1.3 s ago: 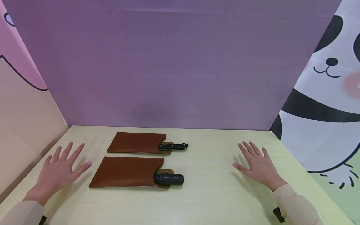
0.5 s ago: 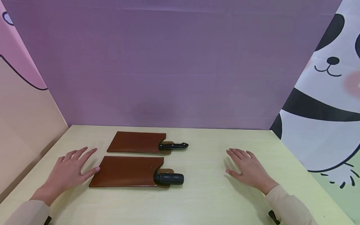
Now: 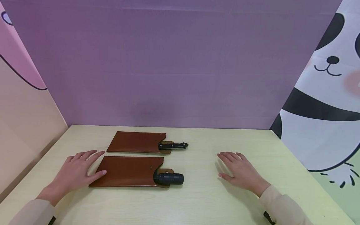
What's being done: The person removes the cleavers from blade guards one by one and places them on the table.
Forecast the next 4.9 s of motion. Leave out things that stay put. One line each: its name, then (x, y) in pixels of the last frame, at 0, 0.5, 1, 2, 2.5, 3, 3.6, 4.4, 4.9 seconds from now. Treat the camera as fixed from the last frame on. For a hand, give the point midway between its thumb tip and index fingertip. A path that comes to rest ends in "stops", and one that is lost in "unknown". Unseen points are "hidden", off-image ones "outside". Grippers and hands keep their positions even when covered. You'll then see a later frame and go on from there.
left hand: (115, 160) (122, 162) (132, 166) (144, 170) stops
right hand: (224, 162) (216, 165) (206, 169) (185, 174) (176, 175) (170, 177) stops

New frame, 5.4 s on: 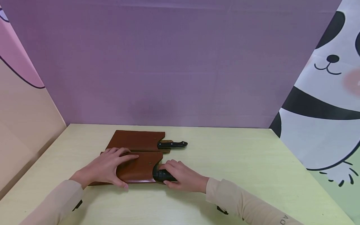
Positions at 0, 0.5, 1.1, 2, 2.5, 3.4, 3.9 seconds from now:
black-bladed cleaver: (160, 176) (161, 174) (163, 175) (163, 173) (164, 172) (166, 171) (167, 171)
right hand: (170, 174) (171, 173) (173, 173) (177, 173) (179, 173) (185, 174) (187, 174)

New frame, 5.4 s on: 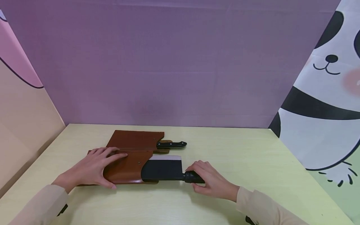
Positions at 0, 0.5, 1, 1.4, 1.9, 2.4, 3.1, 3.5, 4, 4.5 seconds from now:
brown leather blade guard: (118, 168) (116, 169) (114, 168) (113, 168) (111, 167) (111, 167) (116, 169) (120, 170) (124, 171) (126, 171)
black-bladed cleaver: (170, 171) (171, 171) (174, 171) (177, 171) (179, 170) (185, 169) (196, 169) (202, 170) (207, 171) (211, 172)
right hand: (196, 175) (199, 175) (204, 176) (207, 176) (211, 176) (217, 175) (227, 176) (232, 177) (238, 178) (242, 179)

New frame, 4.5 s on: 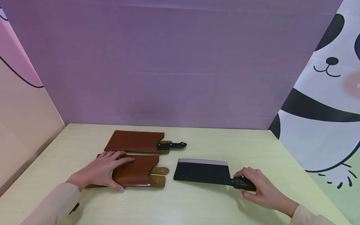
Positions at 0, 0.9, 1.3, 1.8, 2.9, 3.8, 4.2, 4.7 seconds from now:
right hand: (242, 181) (243, 181) (243, 180) (242, 178) (241, 177) (229, 164) (217, 160) (204, 153)

